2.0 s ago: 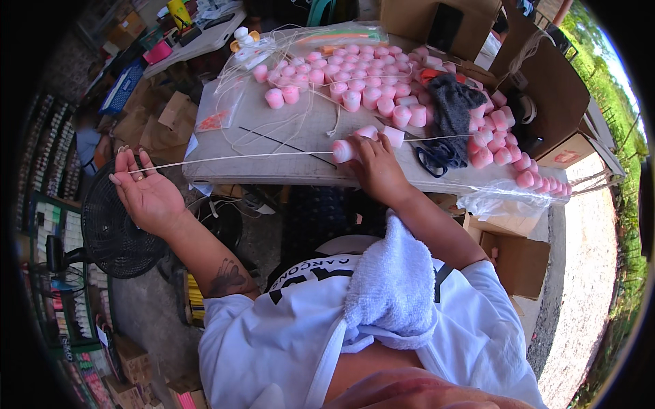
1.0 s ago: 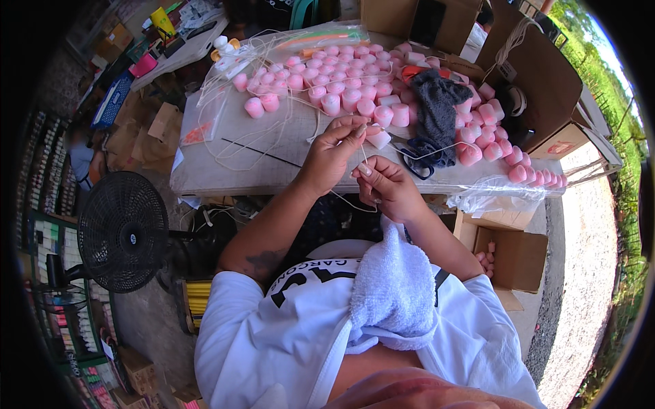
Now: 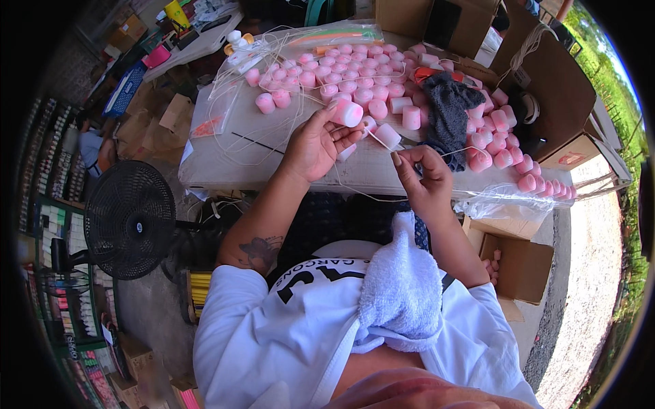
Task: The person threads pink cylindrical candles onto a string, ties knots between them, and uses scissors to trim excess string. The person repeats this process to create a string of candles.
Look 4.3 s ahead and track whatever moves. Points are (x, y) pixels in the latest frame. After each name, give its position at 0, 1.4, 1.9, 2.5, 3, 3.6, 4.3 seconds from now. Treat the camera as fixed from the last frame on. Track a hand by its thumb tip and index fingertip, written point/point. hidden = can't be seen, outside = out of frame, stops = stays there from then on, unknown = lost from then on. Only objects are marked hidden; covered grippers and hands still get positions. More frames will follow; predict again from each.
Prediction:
pink cylindrical candle: (347, 112) (344, 138) (350, 149) (316, 158) (333, 123) stops
white string: (370, 195) (356, 198) (291, 178) (221, 157) (341, 143) (347, 189) (345, 148)
left hand: (329, 102)/(349, 108) (330, 134)/(347, 132) (333, 137)/(348, 126) (129, 164)/(139, 142) (332, 152)/(342, 142) (369, 107)/(362, 82) (282, 118)/(302, 117)
right hand: (396, 160)/(399, 159) (365, 155)/(366, 146) (361, 167)/(370, 135) (325, 167)/(322, 143) (331, 178)/(320, 155) (375, 156)/(364, 151) (358, 164)/(361, 161)

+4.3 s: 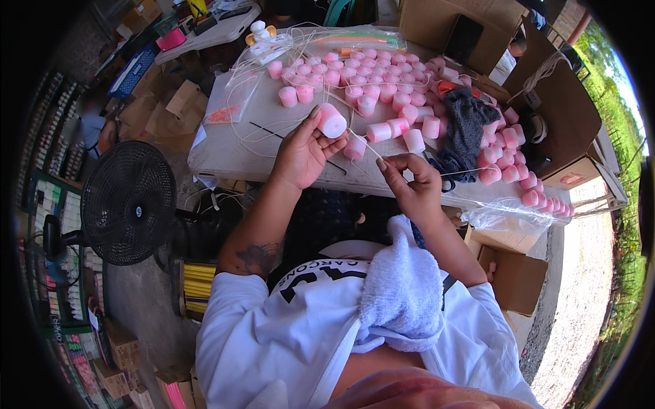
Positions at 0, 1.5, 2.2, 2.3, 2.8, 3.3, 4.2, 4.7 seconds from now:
pink cylindrical candle: (331, 122) (341, 149) (335, 128) (340, 131) stops
pink cylindrical candle: hidden hidden hidden hidden hidden hidden (353, 88) (330, 119)
white string: (370, 149) (320, 136) (317, 143) (354, 141) (380, 141) (378, 144) (379, 141) (362, 142)
left hand: (311, 112)/(329, 114) (319, 136)/(327, 130) (326, 149)/(328, 144) (351, 150)/(352, 145) (373, 96)/(362, 82) (377, 100)/(373, 82) (339, 74)/(348, 82) (307, 105)/(329, 113)
right hand: (382, 166)/(385, 163) (343, 174)/(356, 135) (341, 164)/(341, 120) (348, 170)/(343, 146) (389, 156)/(380, 158) (387, 159)/(380, 162) (389, 157)/(383, 161) (375, 159)/(377, 159)

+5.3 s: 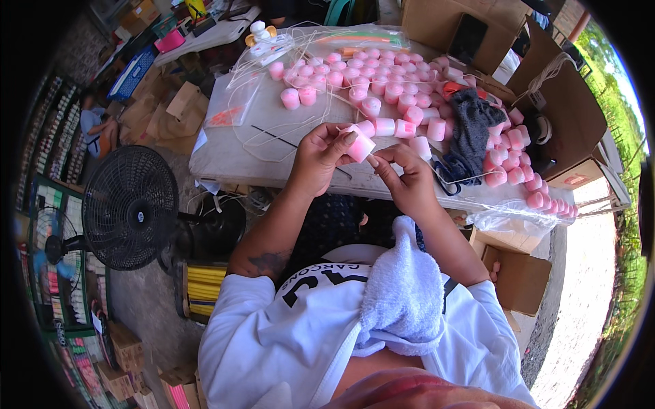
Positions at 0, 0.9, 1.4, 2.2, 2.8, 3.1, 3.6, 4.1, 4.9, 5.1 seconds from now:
pink cylindrical candle: (357, 144) (374, 155) (307, 131) (312, 132) stops
pink cylindrical candle: hidden (415, 116) (415, 116) (415, 116) (415, 116) (415, 116) (414, 115) (360, 89) (299, 148) (300, 147)
white string: (372, 158) (361, 144) (232, 128) (253, 138) (340, 146) (379, 158) (370, 157) (378, 142) (324, 158) (322, 154)
left hand: (346, 132)/(349, 128) (369, 153)/(373, 144) (171, 126)/(177, 124) (216, 131)/(221, 125) (348, 157)/(349, 147) (375, 173)/(374, 162) (411, 127)/(419, 104) (364, 93)/(359, 76) (310, 159)/(304, 133) (286, 144)/(300, 133)
right hand: (374, 163)/(375, 159) (359, 171)/(374, 132) (317, 140)/(313, 118) (491, 184)/(516, 172) (398, 189)/(396, 168) (380, 171)/(375, 157) (406, 154)/(398, 152) (406, 129)/(394, 131) (338, 163)/(338, 158) (336, 166)/(338, 159)

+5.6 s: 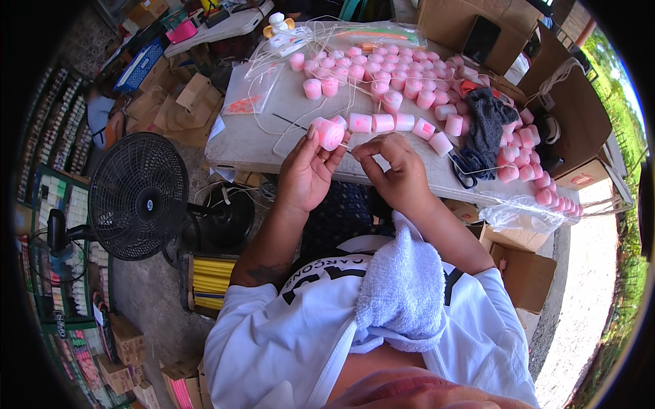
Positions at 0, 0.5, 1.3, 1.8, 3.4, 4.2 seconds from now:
pink cylindrical candle: (327, 134) (325, 135) (328, 132) (345, 140) (345, 132) (345, 132)
white string: (347, 147) (349, 144) (356, 144) (365, 150) (383, 164) (391, 150)
left hand: (310, 132)/(326, 121) (311, 132)/(325, 122) (318, 133)/(321, 122) (350, 151)/(333, 125) (377, 160)/(379, 155) (391, 162)/(390, 158)
right hand: (361, 157)/(363, 154) (364, 156)/(368, 153) (364, 163)/(370, 157) (361, 155)/(365, 146) (387, 167)/(394, 151) (395, 157)/(395, 150)

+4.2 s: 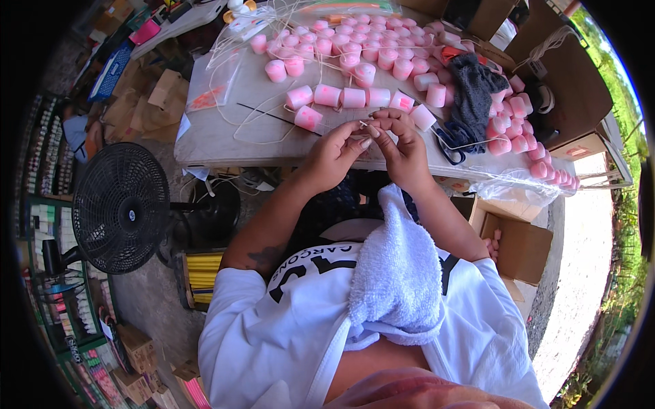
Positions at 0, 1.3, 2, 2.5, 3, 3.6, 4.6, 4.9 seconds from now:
white string: (365, 126) (348, 129) (348, 129) (350, 126) (352, 132) (354, 132) (350, 126) (350, 125)
left hand: (366, 140)/(365, 135) (341, 123)/(343, 124) (341, 121)/(338, 126) (343, 123)/(340, 123) stops
right hand: (371, 133)/(370, 125) (351, 137)/(349, 131) (353, 132)/(346, 133) (349, 133)/(346, 131) (358, 132)/(350, 132) (361, 135)/(352, 135) (358, 127)/(352, 129) (359, 125)/(351, 127)

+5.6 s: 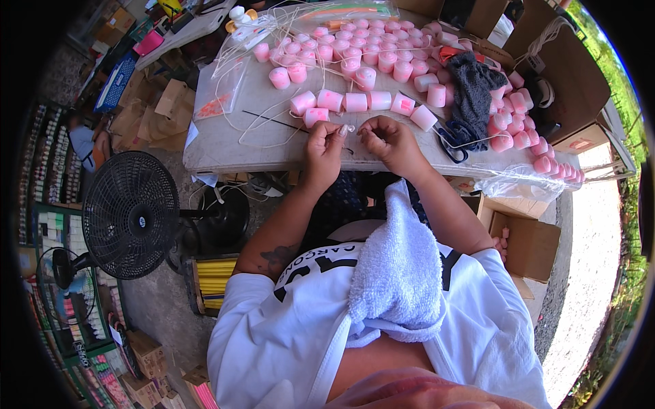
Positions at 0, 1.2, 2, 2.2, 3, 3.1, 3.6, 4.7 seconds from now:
pink cylindrical candle: (315, 117) (315, 117) (315, 117) (315, 117) (317, 127) (318, 123) (259, 60) (357, 102)
white string: (350, 129) (353, 132) (352, 138) (355, 137) (349, 152) (356, 139) (282, 96) (364, 98)
dark-handled scissors: (450, 145) (450, 145) (450, 145) (450, 145) (449, 143) (450, 143) (449, 141) (573, 128)
left hand: (344, 131)/(343, 131) (347, 131)/(344, 134) (347, 132)/(345, 138) (346, 131)/(344, 137) (305, 137)/(323, 113) (307, 133)/(323, 110) (272, 68)/(256, 48) (375, 117)/(359, 83)
right hand: (364, 135)/(360, 132) (362, 138)/(361, 133) (364, 144)/(362, 137) (368, 145)/(366, 138) (457, 135)/(461, 130) (458, 138)/(463, 132) (452, 139)/(456, 129) (494, 113)/(504, 81)

